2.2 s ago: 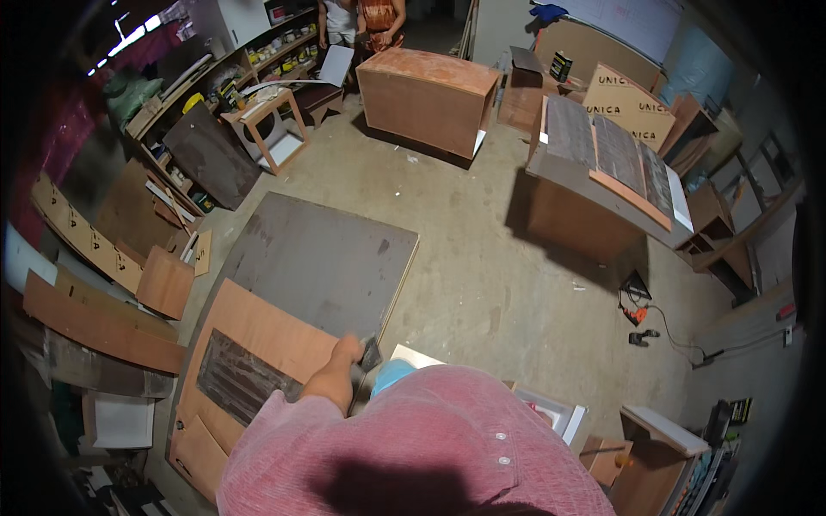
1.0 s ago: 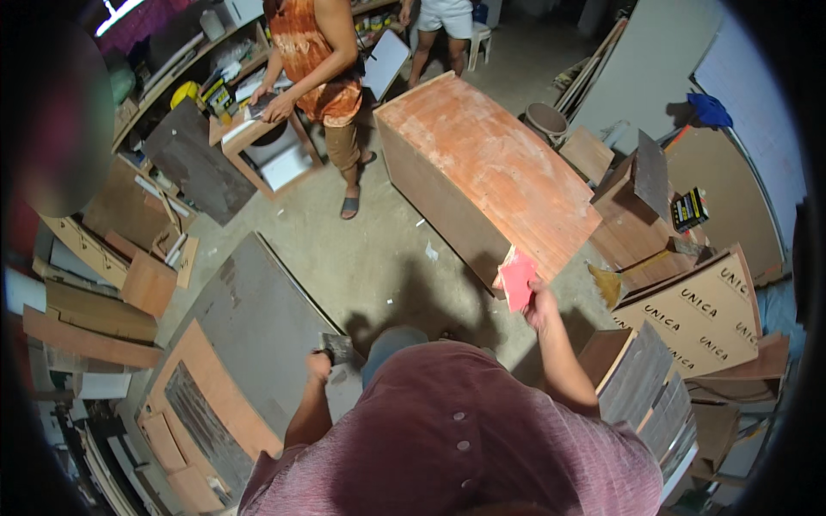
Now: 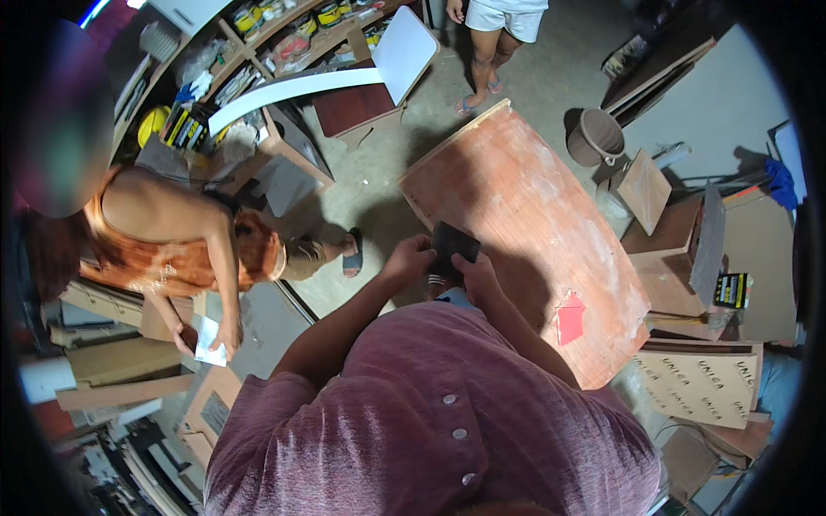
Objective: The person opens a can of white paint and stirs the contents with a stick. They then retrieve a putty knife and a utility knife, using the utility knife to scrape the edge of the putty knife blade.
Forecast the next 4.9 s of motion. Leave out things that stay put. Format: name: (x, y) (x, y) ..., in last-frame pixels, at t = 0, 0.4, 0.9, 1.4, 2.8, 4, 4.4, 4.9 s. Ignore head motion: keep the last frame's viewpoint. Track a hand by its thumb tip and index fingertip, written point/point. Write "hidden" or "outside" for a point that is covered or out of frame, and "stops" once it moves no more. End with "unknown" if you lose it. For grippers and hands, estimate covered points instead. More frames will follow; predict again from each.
dark wide putty knife: (453, 249) (495, 183) (477, 162) (457, 145) (490, 108) (379, 190) (384, 198) (391, 221)
left hand: (434, 250)/(438, 249) (399, 189)/(393, 189) (417, 151)/(416, 153) (392, 100)/(392, 102) (467, 77)/(466, 80) (471, 86)/(473, 90) (477, 88)/(481, 91) (481, 82)/(475, 79)
right hand: (453, 257)/(450, 246) (495, 187)/(493, 182) (479, 161)/(479, 161) (451, 147)/(459, 151) (475, 110)/(491, 113) (370, 183)/(377, 191) (371, 192)/(376, 196) (386, 220)/(398, 238)

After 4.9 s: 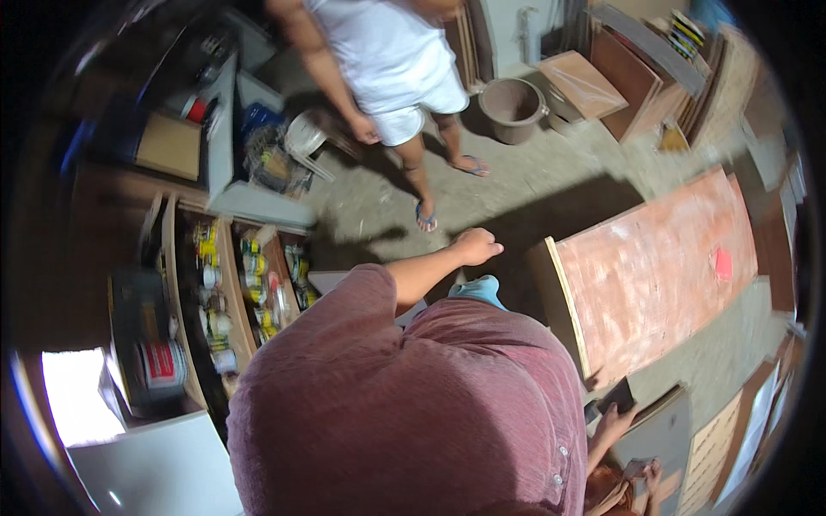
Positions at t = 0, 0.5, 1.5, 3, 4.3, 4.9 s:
dark wide putty knife: (616, 399) (600, 258) (352, 178) (364, 298) (244, 280) (254, 271)
left hand: (500, 250)/(486, 252) (443, 252)/(443, 256) (335, 227)/(345, 228) (369, 297)/(364, 306) (239, 275)/(240, 281) (249, 268)/(250, 273)
right hand: (616, 404)/(631, 396) (616, 252)/(622, 234) (357, 166)/(352, 169) (158, 268)/(159, 267) (246, 274)/(250, 272) (254, 267)/(256, 273)

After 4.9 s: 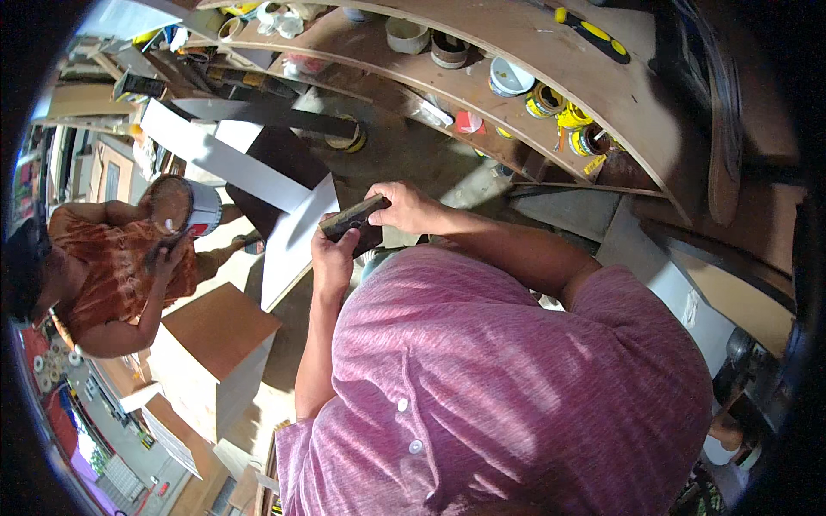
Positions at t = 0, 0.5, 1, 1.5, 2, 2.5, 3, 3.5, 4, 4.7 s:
dark wide putty knife: (354, 224) (342, 269) (336, 325) (318, 320) (340, 278) (299, 287) (261, 294) (272, 288) (418, 343) (397, 300)
left hand: (355, 229)/(352, 218) (342, 273)/(340, 259) (335, 330)/(329, 320) (306, 362)/(306, 356) (336, 406)/(342, 405) (323, 410)/(333, 412) (324, 421)/(333, 424) (291, 389)/(297, 390) (271, 379)/(273, 376) (273, 382)/(276, 383)
right hand: (369, 221)/(368, 209) (355, 260)/(355, 249) (343, 320)/(340, 306) (333, 326)/(345, 319) (347, 282)/(353, 278) (307, 287)/(308, 278) (262, 292)/(264, 285) (269, 285)/(269, 277) (408, 339)/(411, 327) (396, 304)/(398, 292)

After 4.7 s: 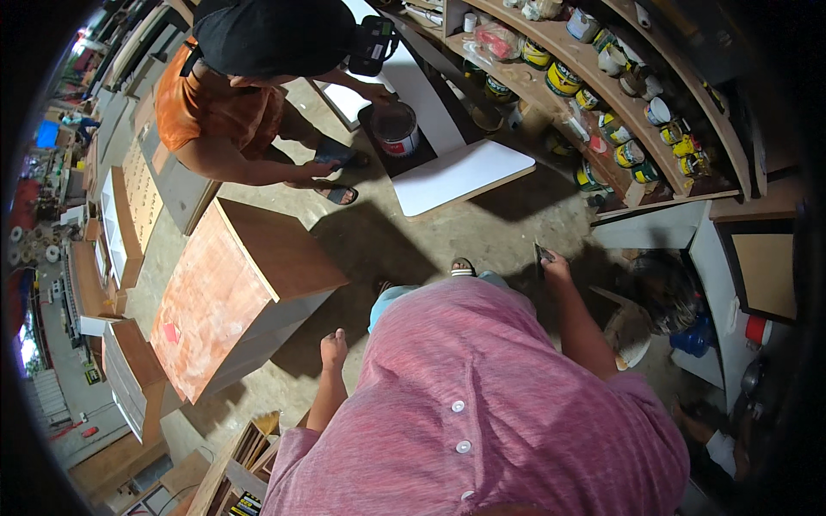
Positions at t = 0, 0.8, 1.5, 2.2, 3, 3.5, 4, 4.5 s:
dark wide putty knife: (539, 259) (554, 273) (555, 290) (545, 282) (545, 285) (548, 279) (551, 269) hidden
left hand: (342, 331)/(339, 336) (375, 350)/(377, 346) (372, 359)/(375, 358) (374, 360)/(375, 359) (372, 345)/(369, 344) (378, 349)/(379, 347) (382, 349)/(382, 347) (384, 341)/(383, 338)
right hand: (541, 261)/(540, 253) (556, 279)/(556, 270) (551, 293)/(551, 286) (548, 288)/(546, 277) (547, 290)/(544, 280) (547, 283)/(546, 276) (549, 275)/(548, 266) (537, 254)/(539, 250)

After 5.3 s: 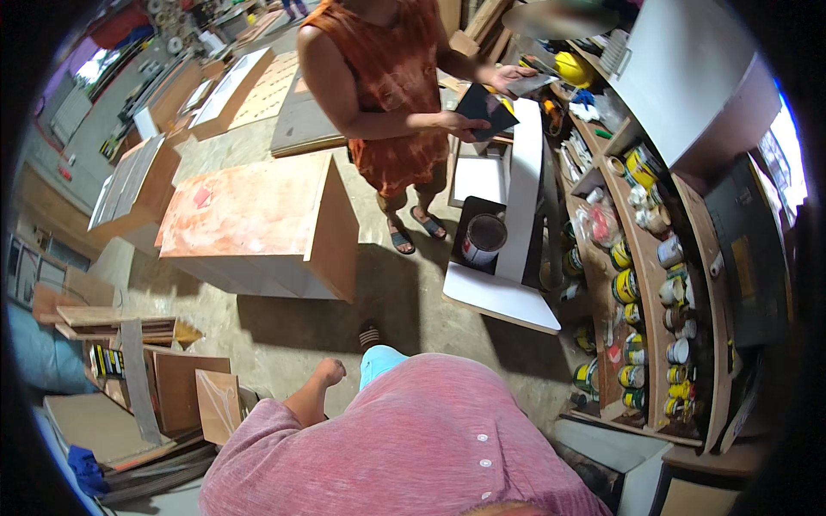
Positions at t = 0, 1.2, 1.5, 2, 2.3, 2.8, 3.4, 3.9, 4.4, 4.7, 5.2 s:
dark wide putty knife: hidden (503, 414) (498, 418) (496, 419) (497, 420) (502, 419) (499, 421) (529, 425) (579, 375) (591, 321) (594, 265)
left hand: (339, 371)/(341, 373) (341, 366)/(334, 375) (331, 371)/(331, 376) (323, 359)/(326, 365) (323, 356)/(326, 362) (321, 354)/(324, 361) (319, 357)/(322, 364) (339, 334)/(341, 341) (344, 350)/(342, 352) (380, 403)/(371, 407) (431, 434)/(426, 442)
right hand: (503, 400)/(505, 400) (502, 415)/(502, 416) (496, 421)/(497, 418) (490, 423)/(489, 420) (488, 426)/(489, 422) (492, 425)/(493, 421) (493, 430)/(496, 424) (516, 432)/(524, 432) (575, 386)/(577, 383) (582, 336)/(580, 336) (591, 310)/(599, 311)

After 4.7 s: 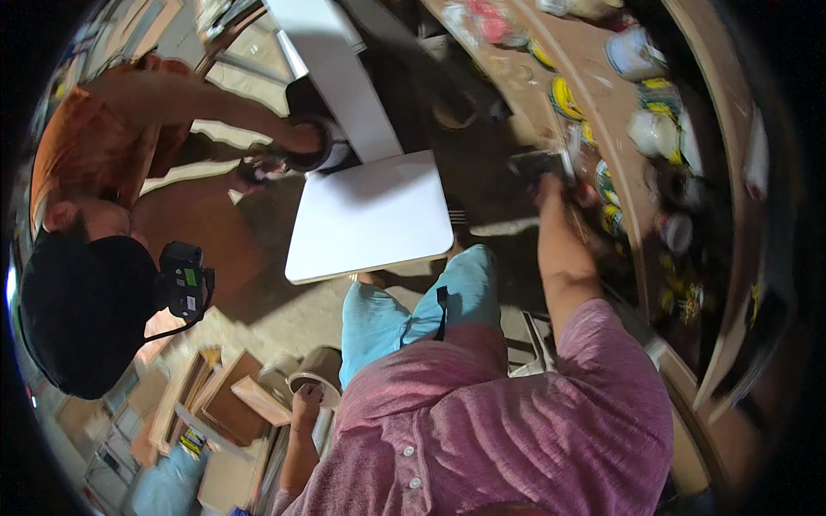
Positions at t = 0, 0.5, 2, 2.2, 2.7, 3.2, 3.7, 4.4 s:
dark wide putty knife: (537, 168) (518, 77) stops
wooden stirring stick: hidden hidden (458, 175) (425, 173) (297, 141) (310, 137) (300, 144) (316, 145)
left hand: (312, 389)/(311, 389) (350, 418)/(353, 421) (345, 333)/(348, 335) (322, 279)/(328, 281) (319, 178)/(316, 178) (325, 159)/(321, 160) (326, 160)/(319, 161) (332, 160)/(328, 160)
right hand: (536, 178)/(534, 176) (546, 125)/(558, 123) (489, 179)/(468, 160) (457, 191)/(435, 161) (337, 126)/(336, 120) (329, 125)/(331, 121) (324, 125)/(329, 124) (338, 130)/(343, 130)

